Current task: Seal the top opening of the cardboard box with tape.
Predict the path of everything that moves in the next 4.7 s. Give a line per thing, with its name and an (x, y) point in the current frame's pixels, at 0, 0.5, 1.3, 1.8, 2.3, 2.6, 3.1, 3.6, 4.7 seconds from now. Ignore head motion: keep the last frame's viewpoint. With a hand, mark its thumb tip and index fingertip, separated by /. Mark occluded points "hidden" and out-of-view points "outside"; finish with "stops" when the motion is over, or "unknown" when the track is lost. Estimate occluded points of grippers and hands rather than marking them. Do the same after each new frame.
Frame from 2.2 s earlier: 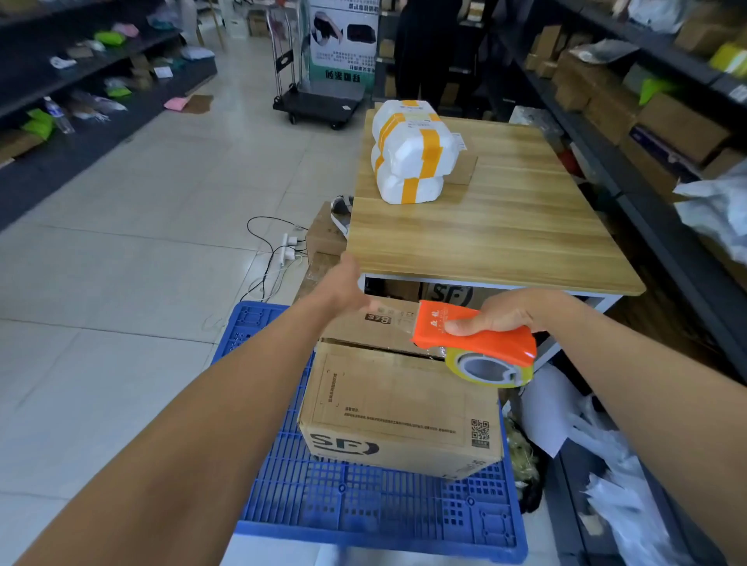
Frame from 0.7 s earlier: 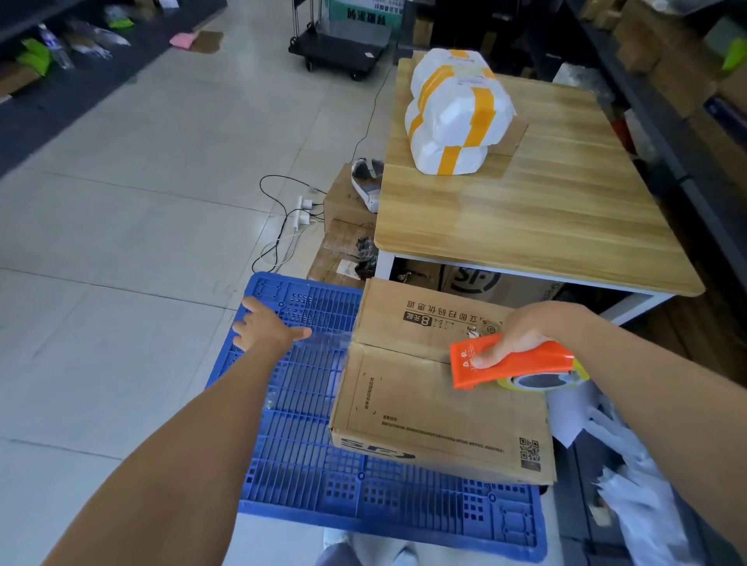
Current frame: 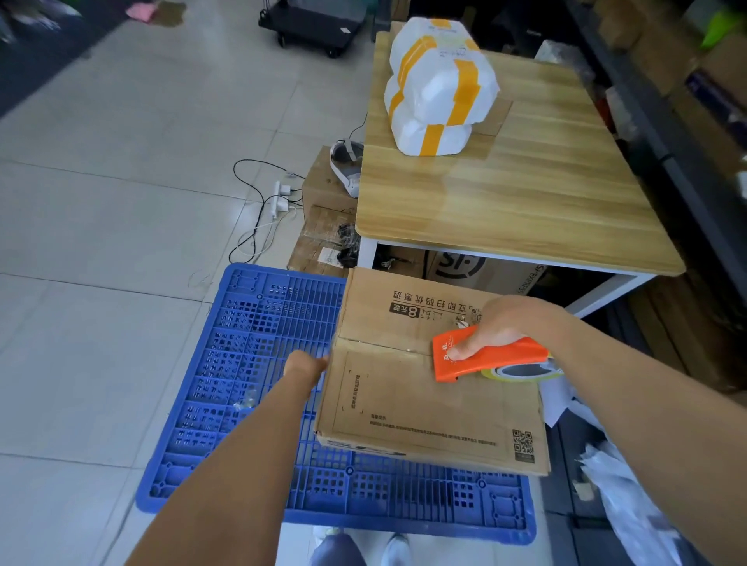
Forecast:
orange tape dispenser with tape roll: (493, 356) (492, 358) (488, 357) (516, 357) (601, 380) (644, 395) (636, 393) (575, 386) (689, 316)
left hand: (326, 361)/(318, 369) (328, 372)/(349, 406) (278, 341)/(282, 342) (399, 334)/(390, 316) (444, 343)/(399, 312) (443, 343)/(400, 313) (427, 339)/(387, 308) (426, 334)/(387, 305) (625, 279)/(630, 292)
right hand: (445, 355)/(488, 345) (442, 359)/(482, 344) (440, 359)/(475, 339) (467, 360)/(503, 356) (569, 388)/(569, 365) (613, 400)/(623, 387) (606, 403)/(613, 380) (544, 393)/(555, 362) (725, 318)/(646, 308)

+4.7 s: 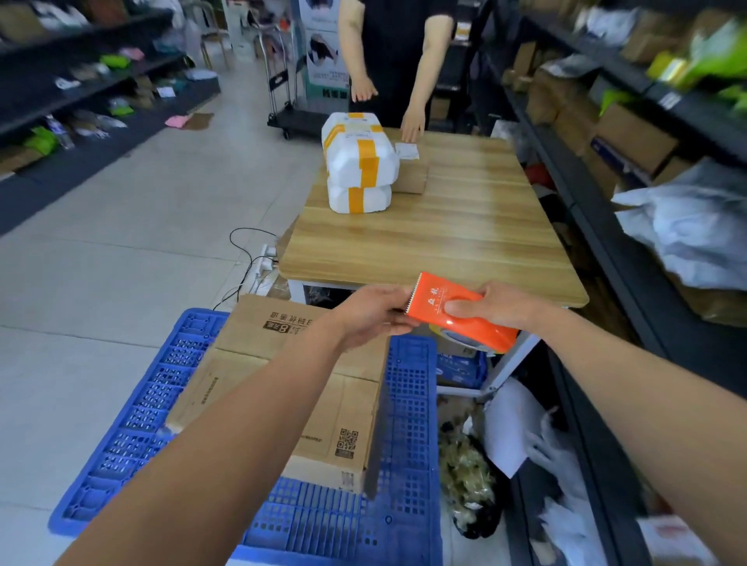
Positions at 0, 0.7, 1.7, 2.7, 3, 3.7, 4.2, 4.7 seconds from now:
orange tape dispenser with tape roll: (460, 315) (428, 297) (363, 300) (335, 322) (339, 339) (345, 338) (349, 337) (351, 320)
left hand: (411, 288)/(424, 300) (397, 292)/(401, 299) (315, 315)/(328, 307) (302, 324)/(305, 332) (315, 312)/(320, 311) (318, 290)/(325, 299) (323, 288)/(322, 298) (349, 293)/(351, 303)
right hand: (441, 305)/(447, 315) (416, 272)/(413, 301) (327, 281)/(350, 308) (305, 315)/(329, 328) (338, 378)/(332, 349) (359, 380)/(342, 342) (360, 378)/(346, 340) (341, 364)/(348, 319)

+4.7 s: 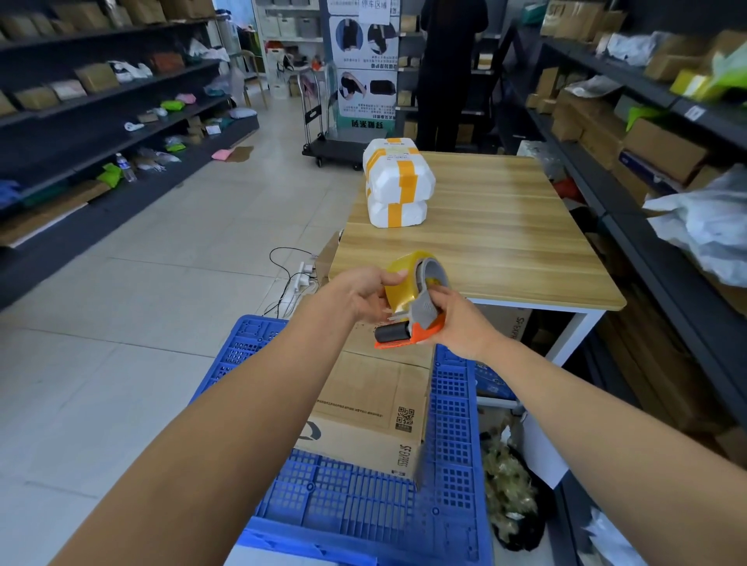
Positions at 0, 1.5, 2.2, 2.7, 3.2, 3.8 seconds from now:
orange tape dispenser with tape roll: (412, 303) (411, 303) (420, 309) (416, 314) (373, 293) (333, 291)
left hand: (412, 279)/(414, 287) (415, 279)/(411, 279) (424, 285)/(424, 285) (404, 310)/(406, 294) (376, 273)/(380, 270) (334, 275)/(346, 268)
right hand: (404, 341)/(407, 305) (404, 335)/(407, 318) (414, 344)/(421, 328) (413, 341)/(418, 331) (370, 324)/(374, 311) (334, 316)/(330, 294)

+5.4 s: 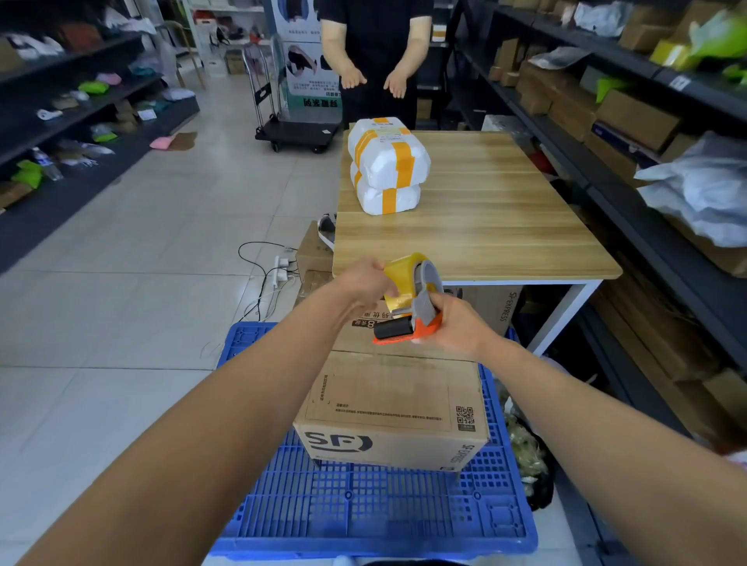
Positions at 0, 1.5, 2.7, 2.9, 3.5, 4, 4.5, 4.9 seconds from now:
left hand: (392, 301)/(396, 282) (406, 275)/(408, 263) (391, 263)/(393, 269) (390, 267)/(394, 273) (402, 269)/(404, 275) (406, 279)/(412, 281) (413, 270)/(412, 267) (400, 257)/(403, 264)
right hand: (408, 337)/(410, 313) (419, 336)/(424, 314) (417, 334)/(420, 313) (418, 337)/(416, 317) (424, 336)/(421, 314) (430, 341)/(417, 318) stops

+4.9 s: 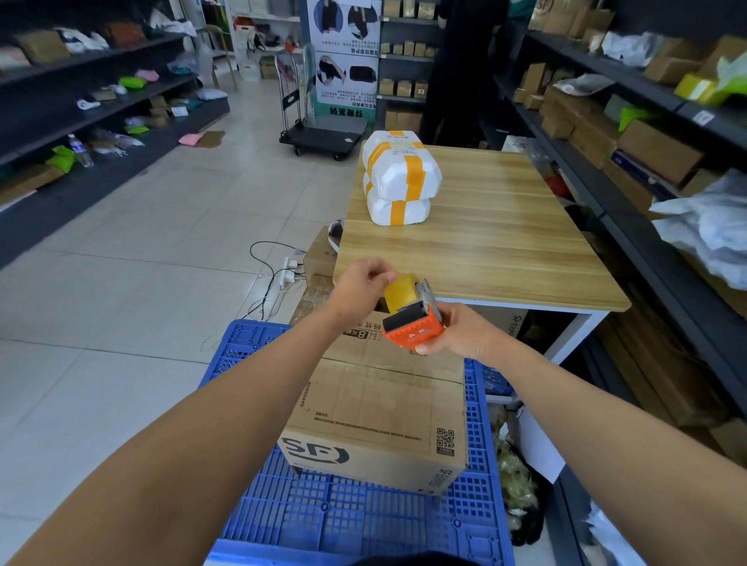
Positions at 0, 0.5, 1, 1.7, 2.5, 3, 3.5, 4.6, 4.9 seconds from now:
orange tape dispenser with tape roll: (411, 314) (405, 291) (393, 284) (384, 279) (380, 309) (373, 334) (380, 358) (428, 356) (435, 359)
left hand: (391, 269)/(395, 277) (391, 276)/(400, 278) (382, 267)/(388, 270) (372, 261)/(379, 265) (348, 296)/(354, 305) (356, 311)/(348, 312) (340, 309)/(338, 307) (303, 318)/(291, 319) (297, 334)/(265, 341)
right hand: (416, 353)/(404, 325) (399, 333)/(412, 315) (381, 325)/(397, 310) (378, 316)/(385, 297) (381, 348)/(383, 324) (380, 372)/(375, 346) (394, 396)/(380, 364) (416, 371)/(430, 368) (407, 370)/(433, 362)

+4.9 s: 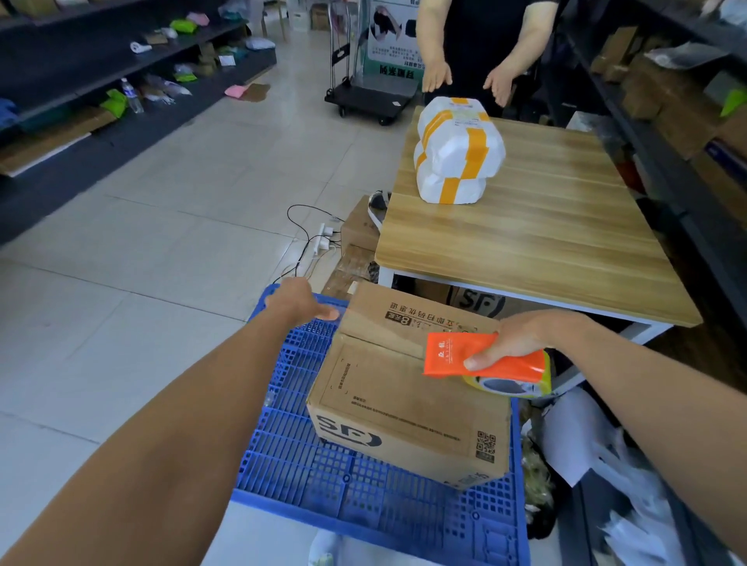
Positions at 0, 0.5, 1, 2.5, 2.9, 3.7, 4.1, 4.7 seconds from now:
orange tape dispenser with tape roll: (490, 363) (470, 352) (464, 354) (598, 390) (658, 410) (591, 371) (568, 365) (519, 346)
left hand: (341, 313)/(308, 316) (322, 330)/(280, 317) (335, 350)/(307, 333) (383, 340)/(337, 320) (384, 332)/(339, 321) (537, 331)/(537, 344) (528, 337)/(525, 349) (489, 327)/(489, 325)
right hand: (461, 372)/(484, 364) (438, 358)/(470, 360) (428, 360)/(465, 354) (572, 403)/(596, 397) (628, 421)/(657, 409) (609, 320)/(560, 359) (603, 316)/(551, 359) (554, 360)/(494, 339)

